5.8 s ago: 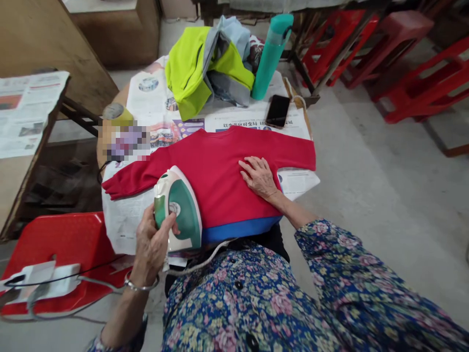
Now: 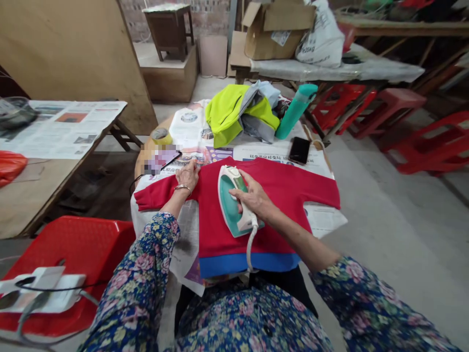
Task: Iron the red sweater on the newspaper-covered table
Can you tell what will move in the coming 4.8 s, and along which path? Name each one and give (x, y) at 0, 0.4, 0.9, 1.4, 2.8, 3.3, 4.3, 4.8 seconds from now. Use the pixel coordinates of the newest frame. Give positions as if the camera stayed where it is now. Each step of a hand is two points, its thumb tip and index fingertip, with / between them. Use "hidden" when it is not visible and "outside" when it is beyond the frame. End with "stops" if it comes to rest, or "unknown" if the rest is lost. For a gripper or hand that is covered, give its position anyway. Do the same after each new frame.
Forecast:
green and white iron: (236, 199) (242, 190) (255, 223) (259, 213) (276, 238) (308, 206) (299, 213) (318, 215)
left hand: (197, 169)/(198, 170) (195, 164)/(197, 167) (221, 161)/(218, 157) (222, 154)/(222, 153) (250, 177)/(253, 165) (265, 225)/(275, 205) (266, 252)/(279, 246) (262, 241)/(275, 231)
right hand: (227, 192)/(235, 170) (234, 182)/(237, 162) (249, 221)/(241, 193) (253, 209)/(249, 184) (275, 239)/(261, 208) (306, 197)/(307, 177) (298, 205)/(296, 183) (315, 206)/(317, 185)

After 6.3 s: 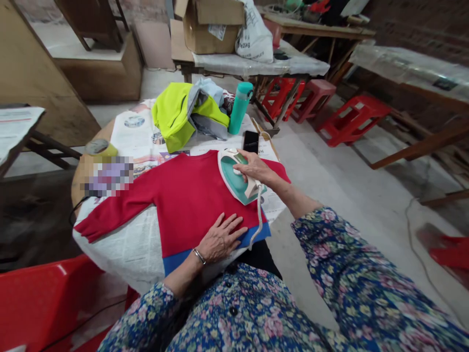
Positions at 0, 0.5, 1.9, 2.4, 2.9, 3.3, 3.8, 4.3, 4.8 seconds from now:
green and white iron: (238, 175) (245, 176) hidden (214, 173) (207, 181) (200, 189) (199, 171) (203, 198) (202, 205)
left hand: (238, 241)/(247, 229) (238, 240)/(246, 228) (202, 234)/(190, 214) (199, 233)/(188, 214) (203, 233)/(190, 214) (201, 232)/(191, 216) (204, 232)/(194, 216) (166, 209)/(163, 201) (185, 162)/(189, 171)

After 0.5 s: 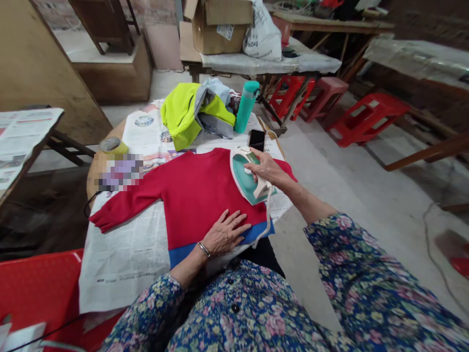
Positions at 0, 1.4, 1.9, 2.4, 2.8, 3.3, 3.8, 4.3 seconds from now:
green and white iron: (250, 174) hidden (219, 171) (212, 179) (205, 186) (205, 169) (208, 194) (207, 202)
left hand: (241, 237)/(250, 226) (206, 230)/(195, 211) (204, 230)/(193, 211) (207, 229)/(195, 210) (206, 229)/(196, 213) (209, 229)/(199, 212) (172, 205)/(169, 197) (191, 160)/(195, 169)

